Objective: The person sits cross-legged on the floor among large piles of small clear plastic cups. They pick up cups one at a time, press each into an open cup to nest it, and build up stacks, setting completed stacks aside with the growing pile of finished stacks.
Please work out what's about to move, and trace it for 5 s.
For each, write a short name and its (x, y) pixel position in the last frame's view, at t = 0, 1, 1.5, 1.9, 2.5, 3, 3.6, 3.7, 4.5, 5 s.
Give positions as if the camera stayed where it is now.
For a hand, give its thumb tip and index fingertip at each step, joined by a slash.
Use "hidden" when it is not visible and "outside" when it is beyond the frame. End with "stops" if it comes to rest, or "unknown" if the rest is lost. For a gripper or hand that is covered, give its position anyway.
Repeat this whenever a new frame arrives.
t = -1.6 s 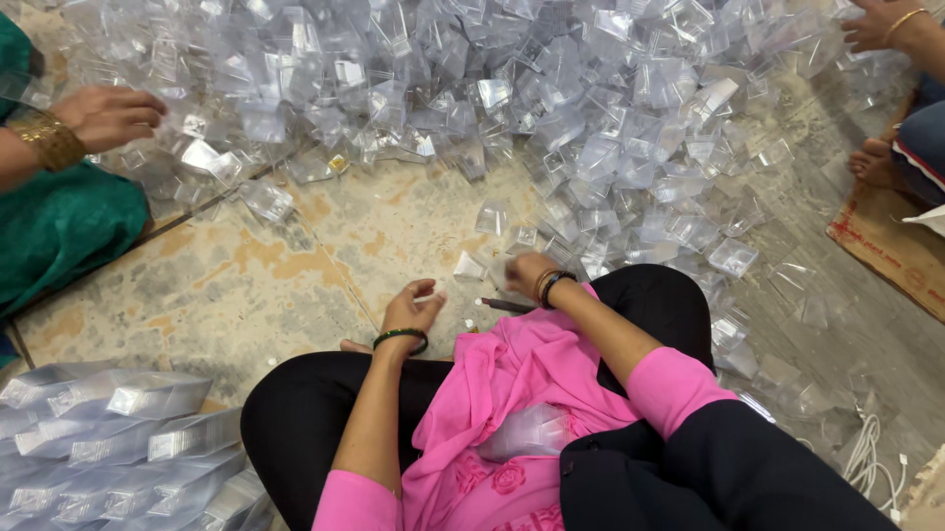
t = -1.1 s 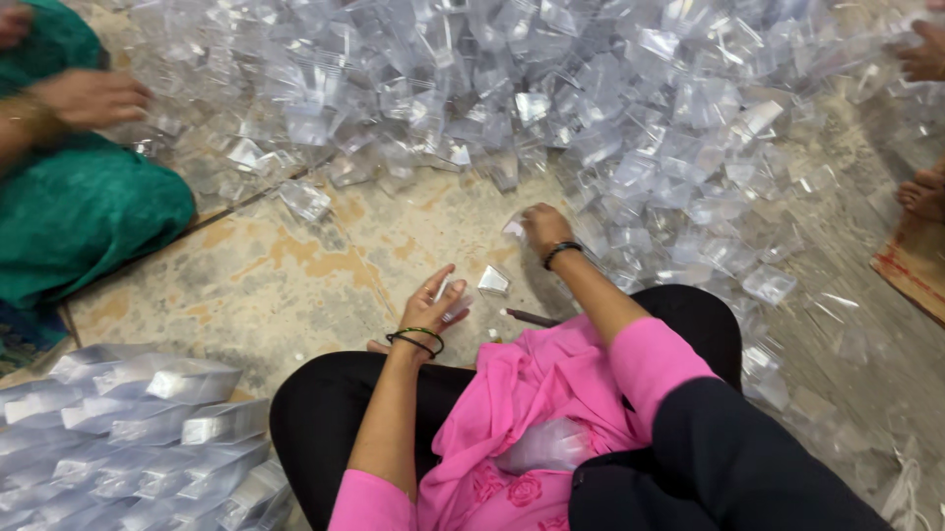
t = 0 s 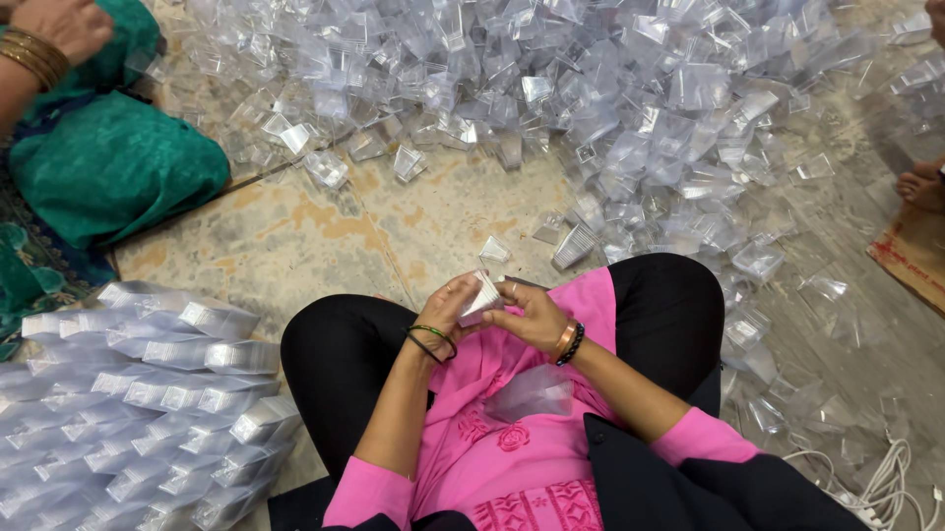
short stack of clear cups: (478, 296) (459, 267) (455, 264) (483, 272) (489, 307) (495, 313) (504, 317) (502, 314) (475, 373) (486, 349)
few nested clear cups: (573, 246) (573, 246) (570, 239) (534, 247) hidden hidden hidden hidden hidden hidden
left hand: (464, 275)/(482, 275) (460, 250)/(454, 240) (458, 251)/(446, 240) (495, 279)/(487, 248) (505, 323)/(499, 285) (510, 328)/(498, 293) (490, 334)/(494, 323) (489, 330)/(491, 320) (465, 361)/(482, 342) (477, 358)/(493, 342)
right hand: (488, 320)/(479, 297) (471, 250)/(466, 251) (586, 232)/(580, 207) (547, 260)/(546, 255) (525, 320)/(512, 298) (520, 328)/(514, 316) (530, 330)/(523, 317) (531, 331)/(522, 313) (546, 316)/(536, 305) (552, 320)/(540, 300)

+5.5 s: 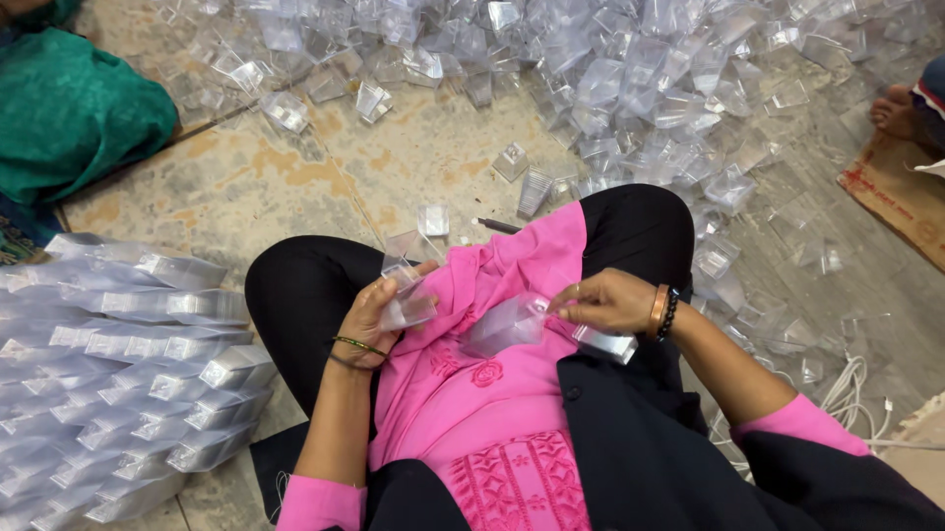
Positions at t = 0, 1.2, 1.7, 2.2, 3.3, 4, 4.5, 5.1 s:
short stack of clear cups: (408, 288) (414, 267) (410, 189) (422, 212) (444, 229) (374, 243) (377, 227) (388, 190)
left hand: (391, 282)/(422, 269) (405, 273)/(418, 269) (402, 192)/(408, 195) (386, 187)/(420, 199) (422, 238)/(438, 244) (363, 218)/(368, 207) (375, 227)/(371, 209) (377, 168)/(376, 168)
right hand: (568, 310)/(553, 305) (534, 157)/(531, 147) (468, 140)/(463, 124) (447, 198)/(442, 191) (469, 253)/(454, 229) (457, 200)/(452, 189) (419, 216)/(410, 202) (480, 144)/(472, 132)

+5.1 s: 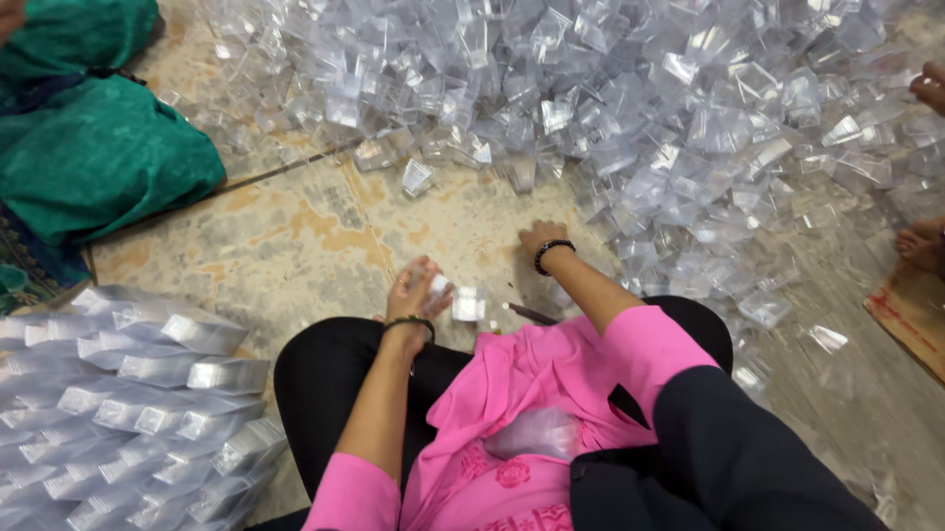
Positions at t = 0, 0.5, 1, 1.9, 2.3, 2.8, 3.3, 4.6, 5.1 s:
tall stack of clear cups: (468, 305) (468, 305) (468, 305) (468, 305) (466, 330) (471, 321) (471, 321) hidden hidden
short stack of clear cups: (436, 288) (493, 317) (502, 351) (489, 290) hidden hidden hidden hidden hidden
clear plastic cup: (534, 251) (530, 272) hidden hidden hidden hidden hidden hidden hidden
clear ribbed plastic cup: (416, 177) (416, 177) (416, 177) (416, 177) (416, 177) (416, 177) (417, 199) (488, 331) (494, 352)
clear plastic cup: hidden hidden hidden hidden (502, 246) (423, 227) (400, 248) hidden hidden
left hand: (429, 267)/(425, 262) (504, 314)/(494, 288) (514, 346)/(503, 315) (466, 321)/(445, 270) (475, 296)/(481, 287) (417, 230)/(397, 227) (411, 231)/(390, 226) (479, 371)/(490, 327) (476, 401)/(499, 354)
right hand: (529, 247)/(522, 233) (556, 266)/(553, 267) (534, 347)/(518, 343) (492, 318)/(485, 303) (476, 306)/(466, 300) (419, 200)/(419, 207) (407, 168)/(415, 166) (517, 391)/(501, 357) (528, 402)/(518, 390)

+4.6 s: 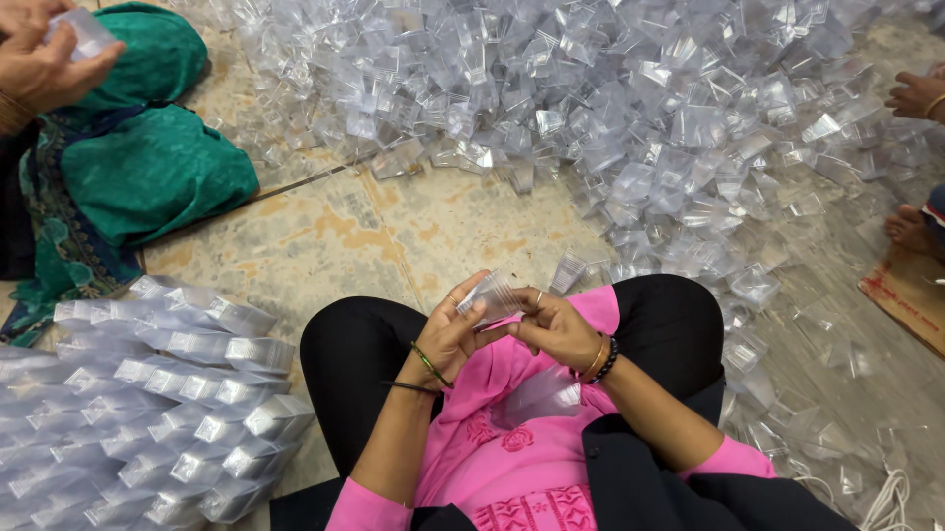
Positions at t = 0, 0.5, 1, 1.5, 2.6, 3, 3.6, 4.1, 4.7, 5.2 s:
tall stack of clear cups: hidden hidden hidden (480, 300) (472, 258) (491, 283) (480, 262) (492, 275) (481, 307) (465, 325)
left hand: (477, 304)/(487, 275) (473, 319)/(494, 290) (494, 342)/(486, 287) (466, 324)/(473, 278) (452, 210)/(463, 214) (497, 233)/(505, 231) (462, 206)/(484, 209) (471, 223)/(492, 215) (438, 284)/(454, 259) (440, 293)/(466, 269)
right hand: (512, 328)/(498, 301) (522, 337)/(512, 326) (515, 350)/(503, 321) (480, 303)/(481, 299) (592, 176)/(615, 160) (571, 209)/(566, 201) (523, 172)/(520, 167) (523, 222)/(510, 226) (505, 357)/(522, 303) (494, 379)/(509, 319)

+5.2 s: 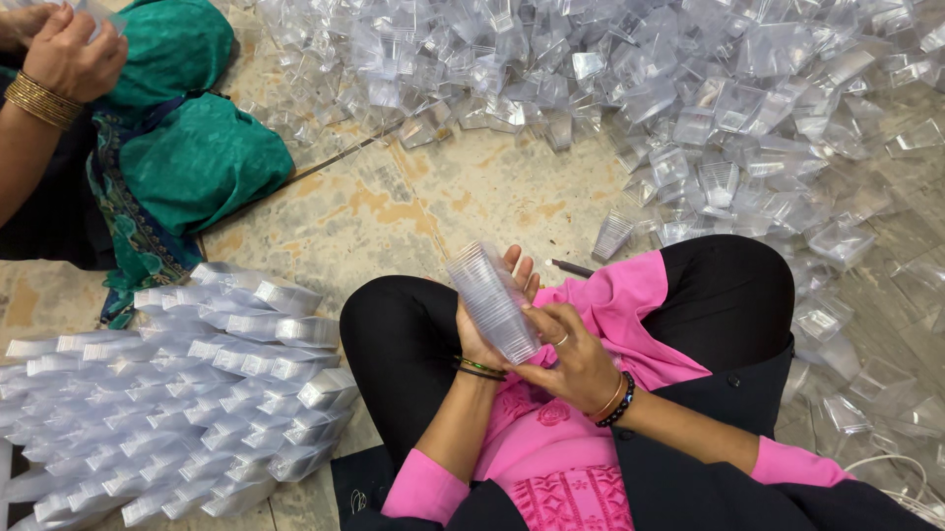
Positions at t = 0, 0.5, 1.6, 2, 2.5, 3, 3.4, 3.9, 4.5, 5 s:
tall stack of clear cups: (493, 304) (490, 282) hidden hidden hidden hidden hidden hidden hidden hidden
stack of nested clear cups: hidden hidden (660, 87) (554, 249) (535, 267) (539, 256) (535, 253) (500, 251) (477, 269) (518, 229)
left hand: (462, 275)/(488, 248) (446, 258)/(493, 237) (382, 251)/(367, 255) (531, 207)/(570, 229) (545, 285)/(545, 247) (518, 259)/(519, 244) (518, 263)/(523, 265) (484, 257)/(486, 258) (462, 239)/(483, 255) (471, 220)/(479, 236)
right hand: (517, 367)/(528, 306) (517, 342)/(501, 320) (649, 91)/(651, 83) (574, 229)/(549, 208) (568, 280)/(559, 267) (564, 264)/(559, 256) (558, 277)/(547, 252) (532, 242)/(524, 235) (502, 250)/(496, 243) (517, 242)/(515, 229)

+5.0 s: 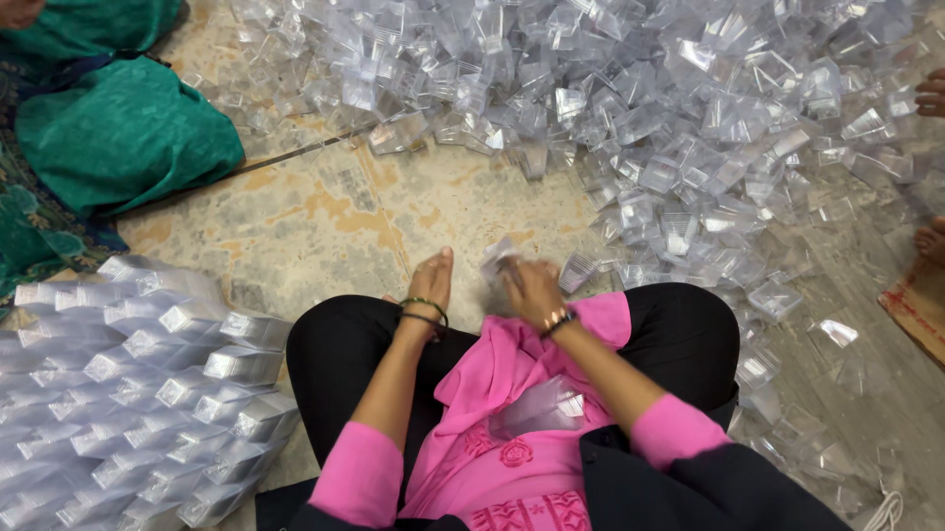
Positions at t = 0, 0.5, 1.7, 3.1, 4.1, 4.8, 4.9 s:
stack of nested clear cups: (499, 263) (499, 285) (508, 279) (506, 290) (508, 297) stops
small bunch of clear cups: hidden hidden (511, 236) hidden (464, 225) (508, 256) (508, 267)
left hand: (451, 248)/(455, 263) (498, 266)/(504, 266) (505, 235)/(514, 231) (500, 257)/(487, 280) (462, 201)/(455, 201) (513, 266)/(513, 233) (499, 271)/(503, 247)
right hand: (496, 276)/(495, 262) (507, 215)/(504, 209) (522, 258)/(516, 246) (504, 241)/(507, 237) (501, 143)/(497, 127) (521, 251)/(535, 266) (529, 266)/(525, 281)

